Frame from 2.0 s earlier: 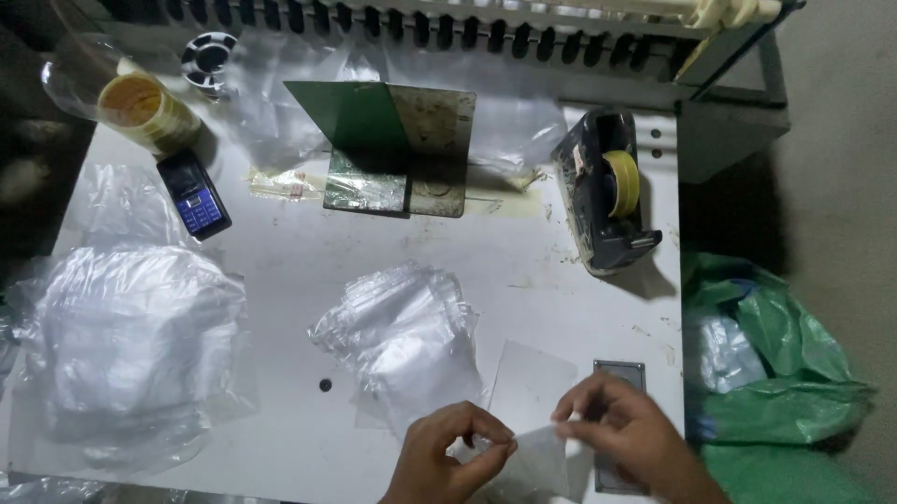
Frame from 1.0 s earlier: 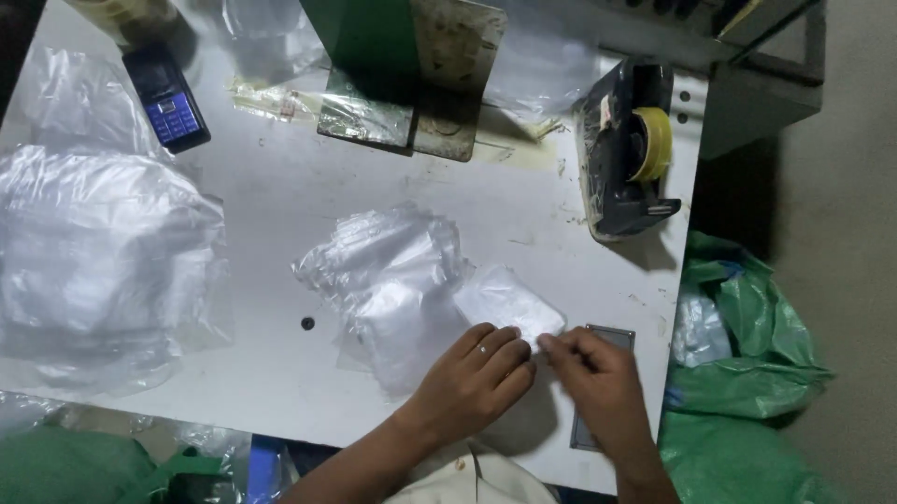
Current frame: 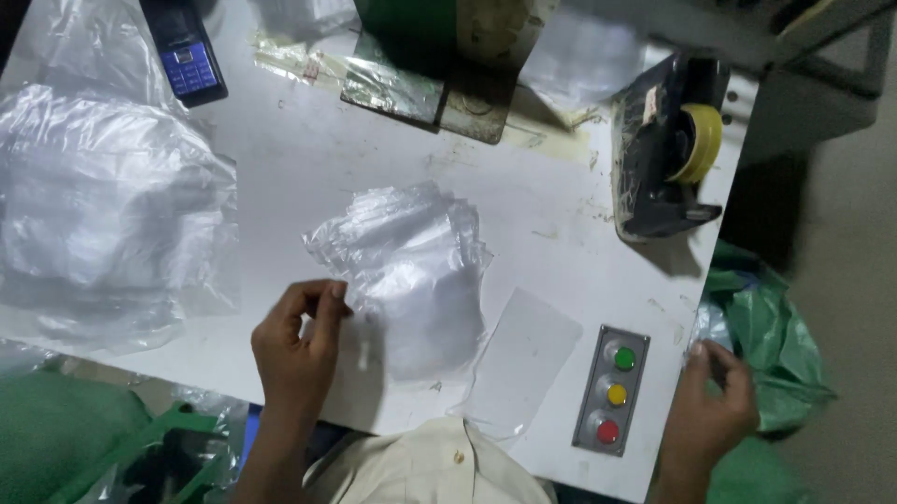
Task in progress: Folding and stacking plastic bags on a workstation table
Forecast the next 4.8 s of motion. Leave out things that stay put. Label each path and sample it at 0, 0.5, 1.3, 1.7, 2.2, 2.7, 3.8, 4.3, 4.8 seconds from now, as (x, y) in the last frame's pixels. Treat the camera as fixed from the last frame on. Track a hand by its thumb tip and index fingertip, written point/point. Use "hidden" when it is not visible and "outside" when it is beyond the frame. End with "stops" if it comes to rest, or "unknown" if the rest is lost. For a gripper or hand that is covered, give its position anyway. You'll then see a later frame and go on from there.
bundle of clear plastic bags: (409, 277) (422, 295) (439, 420) (494, 353) (513, 363) (497, 372) (491, 357) (430, 327) (426, 344)
single clear plastic bag: (521, 364) (562, 333) (439, 277) stops
single clear plastic bag: hidden hidden hidden hidden hidden hidden (405, 364) (424, 311) (421, 343)
left hand: (335, 284)/(339, 290) (402, 265)/(381, 269) (420, 437)/(363, 466) (433, 393)/(403, 329) (247, 309)/(233, 310) (206, 285)/(183, 288) (394, 331)/(399, 359) (446, 347)/(432, 367) (511, 405)/(495, 408)
right hand: (691, 346)/(700, 338) (602, 334)/(606, 332) (504, 414)/(518, 361) (498, 392)/(509, 374) (497, 382)/(502, 357) (482, 388)/(495, 356) (472, 371)/(489, 344) (455, 409)/(442, 358) (489, 384)/(479, 374)

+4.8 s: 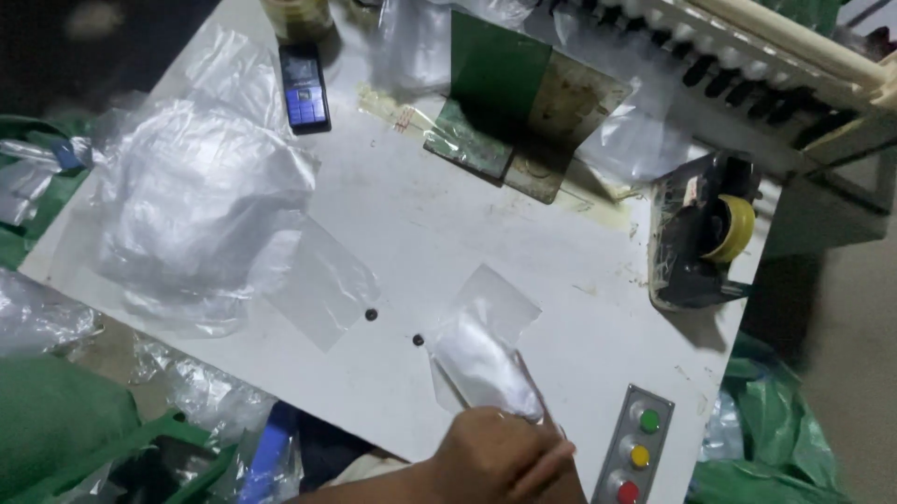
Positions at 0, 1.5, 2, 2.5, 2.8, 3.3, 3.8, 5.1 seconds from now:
bundle of clear plastic bags: (484, 367) (482, 426) (496, 424) (511, 358) (525, 375) (592, 463) (862, 477) hidden
left hand: (563, 433)/(545, 435) (488, 390)/(479, 384) (498, 400)/(497, 393) (509, 389)/(507, 387) (547, 414)/(542, 416) (576, 427)/(569, 420) (561, 414)/(557, 410) (527, 292)/(506, 291)
right hand: (528, 419)/(517, 409) (510, 409)/(508, 390) (565, 385)/(569, 365) (763, 271)/(752, 292) (700, 342)/(687, 357) (617, 437)/(613, 422) (803, 483)/(859, 477) (538, 318)/(528, 285)

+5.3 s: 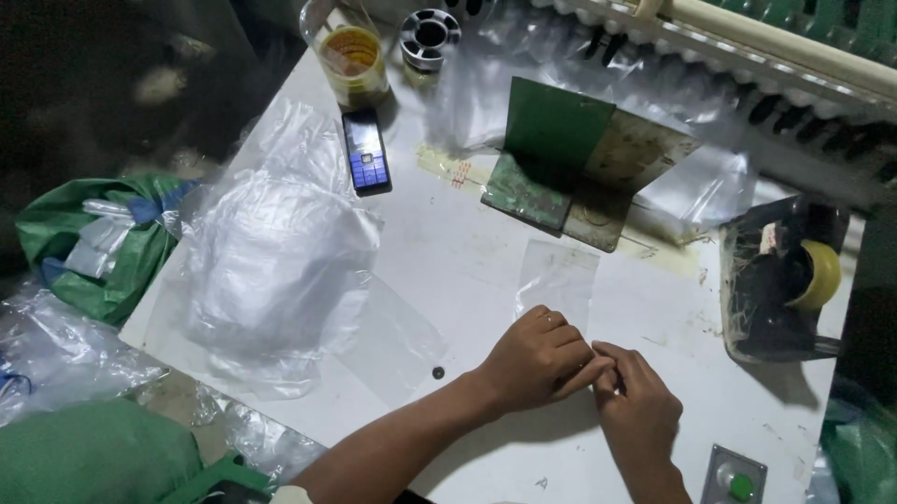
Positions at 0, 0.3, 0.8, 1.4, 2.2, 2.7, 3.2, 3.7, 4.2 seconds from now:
bundle of clear plastic bags: (701, 182) (701, 182) (701, 182) (701, 182) (755, 232) (768, 409) outside outside (643, 496)
bundle of clear plastic bags: (474, 98) (474, 98) (474, 98) (474, 98) (456, 58) (561, 365) stops
left hand: (608, 358)/(579, 359) (606, 353)/(580, 359) (607, 351)/(581, 358) (511, 195)/(492, 180) (483, 137)/(455, 133) (563, 367)/(524, 279) outside outside (424, 374)/(407, 375)
right hand: (609, 369)/(595, 346) (610, 369)/(597, 352) (600, 367)/(601, 355) (732, 212)/(727, 220) (726, 256)/(779, 249) (765, 468)/(765, 435) outside outside outside/(622, 476)

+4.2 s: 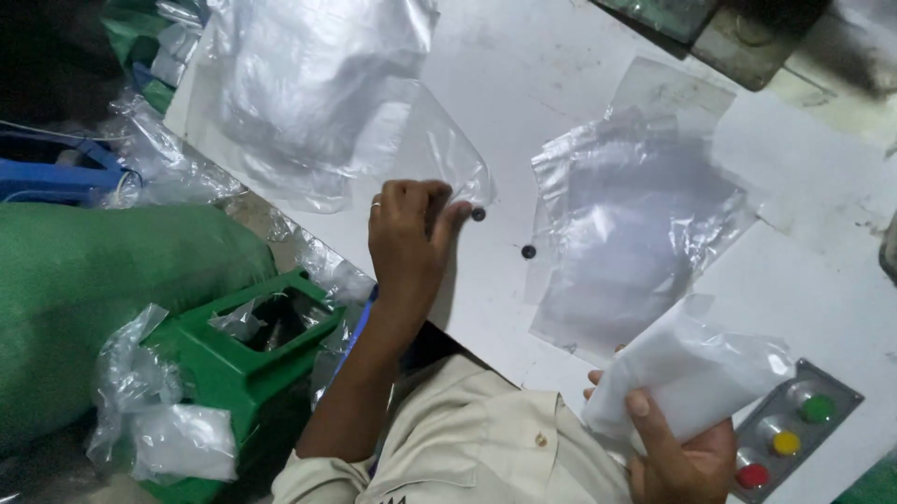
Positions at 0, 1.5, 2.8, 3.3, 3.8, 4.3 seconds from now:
bundle of clear plastic bags: (687, 381) (584, 327) (725, 365) (707, 379) (684, 345) (656, 397)
single clear plastic bag: (442, 157) (550, 273) hidden hidden hidden hidden
left hand: (459, 203)/(440, 201) (595, 311)/(580, 324) (699, 347)/(723, 321) (693, 379)/(709, 360) (675, 332)/(675, 322) (661, 353)/(661, 341)
right hand: (634, 394)/(667, 357) (580, 389)/(576, 331) (683, 409)/(775, 404) (650, 431)/(723, 398) (613, 410)/(643, 377) (663, 388)/(683, 372)

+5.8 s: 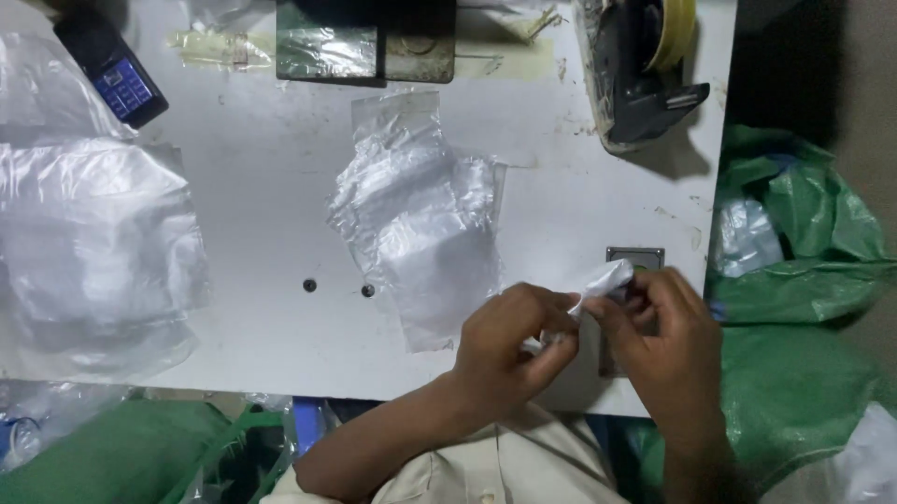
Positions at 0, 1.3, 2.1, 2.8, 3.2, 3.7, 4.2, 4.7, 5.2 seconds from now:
bundle of clear plastic bags: (423, 238) (534, 420) (445, 347) (419, 277) (454, 302) (497, 263) (472, 293) (441, 290) (445, 261)
single clear plastic bag: hidden hidden hidden hidden hidden (203, 219) (386, 284) (407, 255) (402, 228)
left hand: (569, 324)/(568, 323) (430, 452)/(413, 446) (404, 380)/(424, 377) (363, 282)/(380, 259) (190, 283)/(155, 283) (248, 270)/(248, 262) (355, 268)/(374, 286) (379, 252)/(395, 277) (446, 264)/(436, 258)
right hand: (594, 308)/(613, 295) (530, 400)/(515, 363) (447, 408)/(481, 331) (406, 321)/(430, 251) (429, 281)/(443, 273) (476, 280)/(490, 258) (443, 313)/(449, 278) (453, 323)/(432, 277) (475, 264)/(471, 231)

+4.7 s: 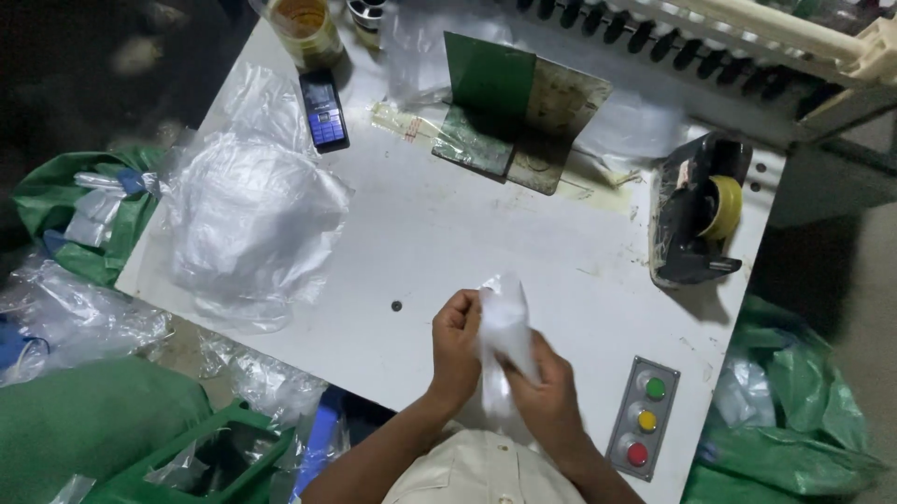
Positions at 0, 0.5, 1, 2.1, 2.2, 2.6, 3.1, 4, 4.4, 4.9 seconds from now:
bundle of clear plastic bags: (505, 336) (518, 314) (540, 313) (514, 345) (512, 368) (508, 343) (504, 381) (509, 300) (508, 306) (519, 305)
single clear plastic bag: (499, 301) (501, 281) hidden hidden hidden hidden hidden hidden hidden hidden
left hand: (486, 292)/(490, 313) (532, 316)/(525, 309) (533, 328)/(530, 315) (506, 331)/(508, 330) (506, 353)/(510, 337) (496, 319)/(496, 319) (492, 355)/(495, 352) (502, 325)/(499, 328) (507, 335)/(504, 337) (543, 339)/(533, 343)
right hand: (511, 362)/(507, 323) (541, 324)/(542, 300) (578, 341)/(564, 321) (511, 386)/(536, 338) (515, 379)/(546, 322) (493, 401)/(493, 361) (520, 372)/(521, 357) (729, 246)/(738, 259) (719, 277)/(724, 308) (548, 329)/(549, 349)

